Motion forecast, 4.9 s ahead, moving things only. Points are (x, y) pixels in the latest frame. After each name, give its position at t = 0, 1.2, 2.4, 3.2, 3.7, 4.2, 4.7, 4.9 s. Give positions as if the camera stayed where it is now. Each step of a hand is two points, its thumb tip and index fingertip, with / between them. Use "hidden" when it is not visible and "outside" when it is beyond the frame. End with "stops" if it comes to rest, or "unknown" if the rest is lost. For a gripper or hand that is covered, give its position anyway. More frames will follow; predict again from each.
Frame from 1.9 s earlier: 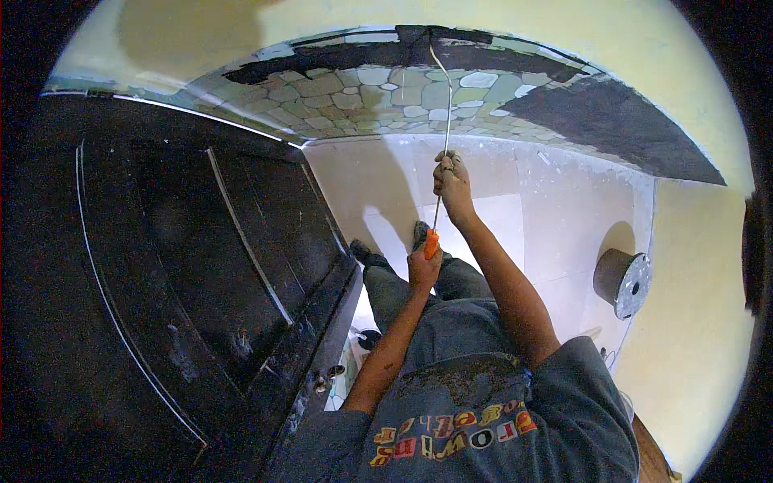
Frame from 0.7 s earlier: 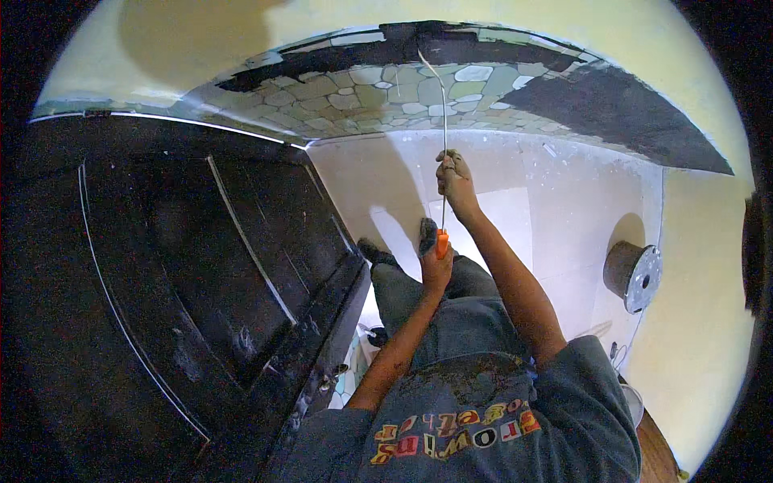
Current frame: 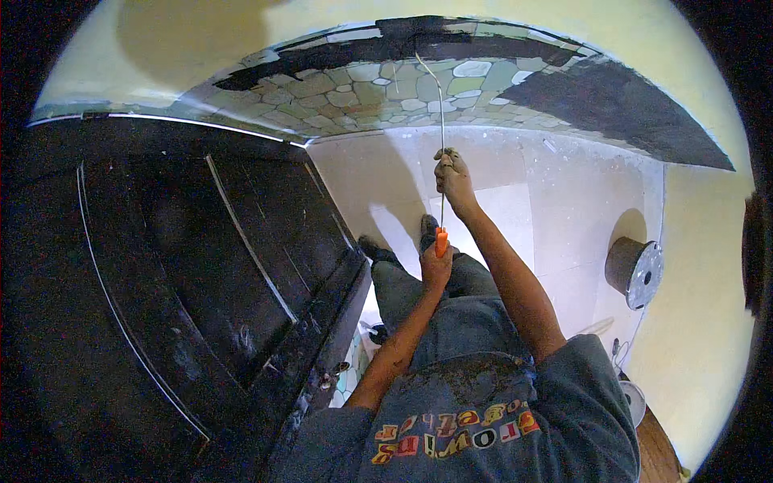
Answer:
long paint roller with orange handle: (442, 145) (442, 138) (429, 163) (416, 159) (407, 166) (399, 149) (395, 164) (403, 139)
left hand: (449, 244)/(444, 238) (448, 235)/(444, 236) (433, 243)/(429, 245) (419, 240)/(416, 237) (414, 239)/(411, 240) (400, 231)/(399, 228) (399, 232)/(396, 232) (402, 215)/(399, 212)
right hand: (441, 154)/(434, 158) (444, 155)/(438, 155) (425, 173)/(420, 170) (409, 169)/(405, 167) (405, 169)/(401, 167) (388, 163)/(384, 159) (388, 170)/(384, 167) (388, 151)/(383, 148)

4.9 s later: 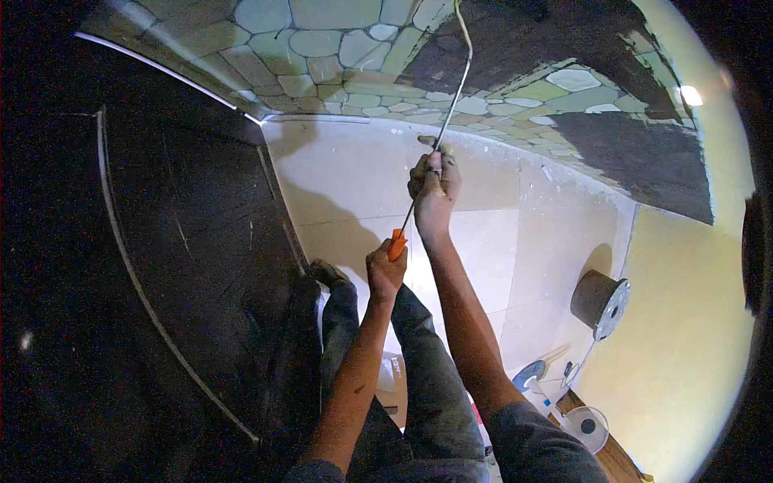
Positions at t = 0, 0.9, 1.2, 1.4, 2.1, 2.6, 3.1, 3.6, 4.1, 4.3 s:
long paint roller with orange handle: (440, 138) (413, 145) (399, 161) (399, 161) (403, 167) (390, 121) (379, 138) (378, 162) (385, 144) (364, 161)
left hand: (402, 245)/(397, 240) (392, 244)/(388, 241) (393, 255)/(388, 253) (388, 256)/(383, 254) (394, 267)/(388, 265) (380, 254)/(373, 253) (364, 256)/(358, 255) (367, 271)/(361, 272) (363, 259)/(360, 260) (355, 263)/(351, 264)
right hand: (434, 153)/(422, 145) (410, 162)/(402, 159) (398, 168)/(392, 168) (400, 175)/(393, 174) (400, 184)/(393, 184) (387, 153)/(380, 150) (378, 170)/(375, 163) (369, 177)/(366, 175) (368, 177)/(370, 166) (359, 185)/(361, 173)

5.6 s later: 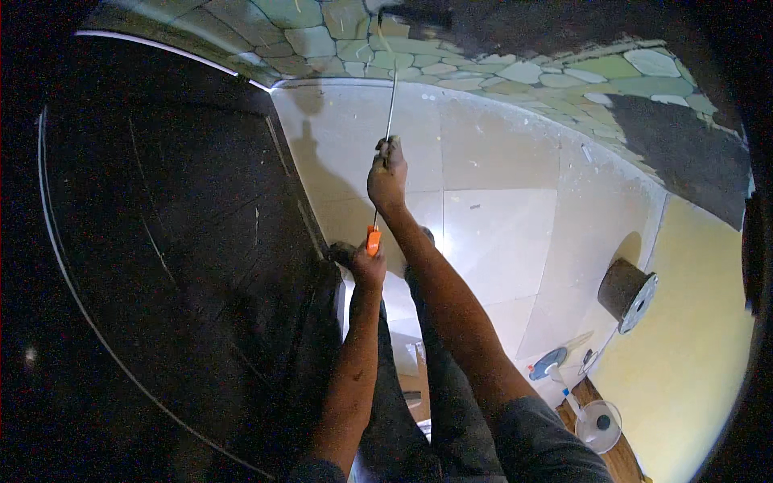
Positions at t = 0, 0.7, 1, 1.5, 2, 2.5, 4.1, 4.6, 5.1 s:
long paint roller with orange handle: (389, 130) (391, 132) (393, 128) (407, 143) (411, 125) (408, 133) (401, 105) (429, 107) (453, 106)
left hand: (380, 244)/(376, 241) (383, 244)/(376, 245) (378, 242)/(374, 238) (395, 248)/(391, 253) (392, 244)/(387, 241) (394, 247)/(389, 248) (369, 243)/(365, 237) (401, 248)/(396, 243) (426, 253)/(418, 244)
right hand: (382, 150)/(379, 150) (382, 146)/(378, 152) (386, 143)/(380, 150) (400, 151)/(397, 152) (400, 142)/(396, 151) (403, 143)/(397, 151) (389, 128)/(384, 146) (415, 130)/(409, 147) (441, 137)/(429, 136)

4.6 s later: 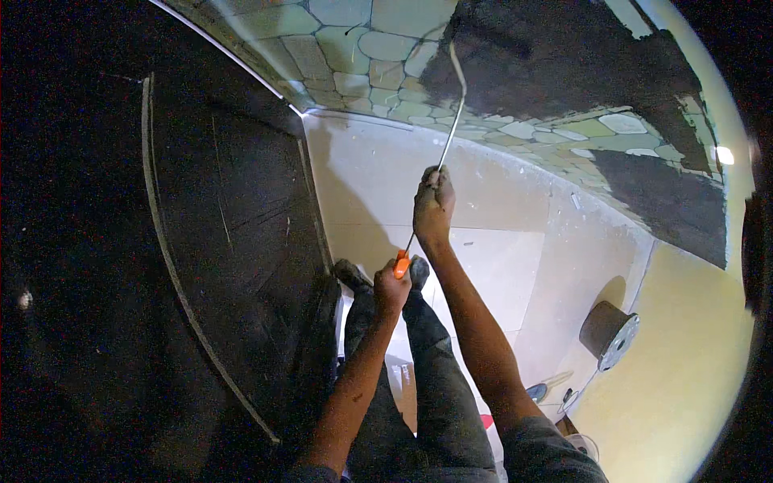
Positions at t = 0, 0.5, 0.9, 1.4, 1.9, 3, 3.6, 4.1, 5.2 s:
long paint roller with orange handle: (444, 152) (463, 154) (446, 154) (462, 117) (461, 116) (470, 103) (475, 101) (480, 113) (469, 106)
left hand: (408, 265)/(403, 261) (428, 271)/(422, 263) (412, 273)/(409, 271) (411, 260)/(407, 255) (411, 258)/(408, 258) (414, 247)/(411, 248) (414, 242)/(411, 247) (422, 251)/(418, 254) (416, 252)/(415, 246)
right hand: (433, 170)/(427, 182) (452, 178)/(443, 176) (437, 178)/(430, 180) (449, 153)/(437, 159) (453, 150)/(438, 157) (460, 140)/(441, 146) (460, 136)/(442, 142) (473, 148)/(457, 152) (473, 150)/(455, 151)

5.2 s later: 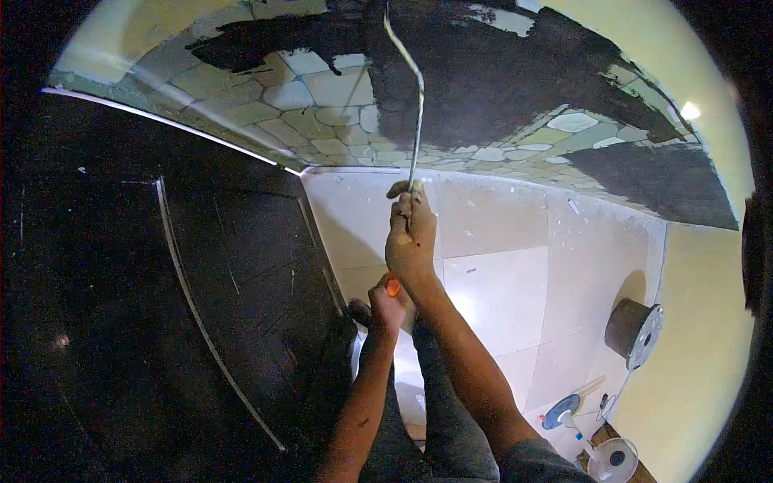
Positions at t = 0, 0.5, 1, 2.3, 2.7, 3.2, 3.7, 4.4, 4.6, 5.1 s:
long paint roller with orange handle: (415, 151) (414, 153) (404, 204) (447, 162) (444, 158) (440, 162) (440, 153) (421, 164) (420, 166) (423, 151)
left hand: (401, 287)/(399, 283) (401, 288)/(398, 288) (406, 317)/(403, 316) (432, 301)/(426, 301) (429, 296)/(423, 295) (423, 295)/(417, 297) (421, 293)/(416, 296) (410, 300)/(407, 302) (409, 300)/(406, 303) (403, 292)/(399, 293)
right hand: (406, 197)/(393, 200) (398, 197)/(387, 199) (406, 228)/(397, 231) (446, 209)/(430, 213) (444, 205)/(429, 208) (438, 204)/(423, 209) (433, 203)/(419, 206) (420, 210)/(405, 212) (419, 211)/(406, 215) (413, 205)/(402, 204)

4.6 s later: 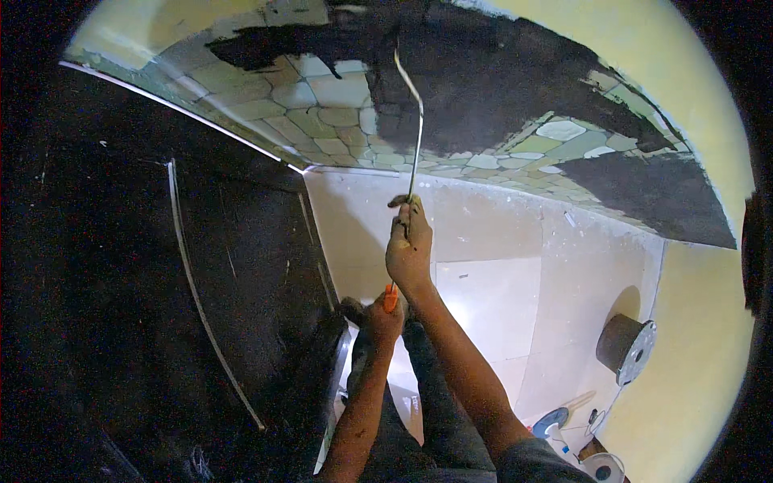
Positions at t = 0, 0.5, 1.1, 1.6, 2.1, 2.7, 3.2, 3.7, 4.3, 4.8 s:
long paint roller with orange handle: (414, 168) (417, 154) (416, 155) (443, 169) (457, 166) (458, 166) (457, 163) (469, 163) (470, 160) (449, 181)
left hand: (398, 296)/(396, 299) (393, 287)/(389, 288) (387, 286)/(384, 285) (406, 298)/(402, 297) (419, 292)/(418, 292) (417, 292)/(412, 290) (416, 292)/(410, 288) (421, 292)/(415, 290) (429, 290)/(426, 289) (417, 297)/(412, 296)
right hand: (408, 207)/(396, 210) (402, 200)/(392, 199) (397, 199)/(386, 198) (425, 211)/(412, 211) (441, 203)/(428, 204) (439, 200)/(426, 202) (437, 199)/(422, 201) (448, 201)/(433, 202) (455, 200)/(441, 201) (439, 210)/(428, 214)

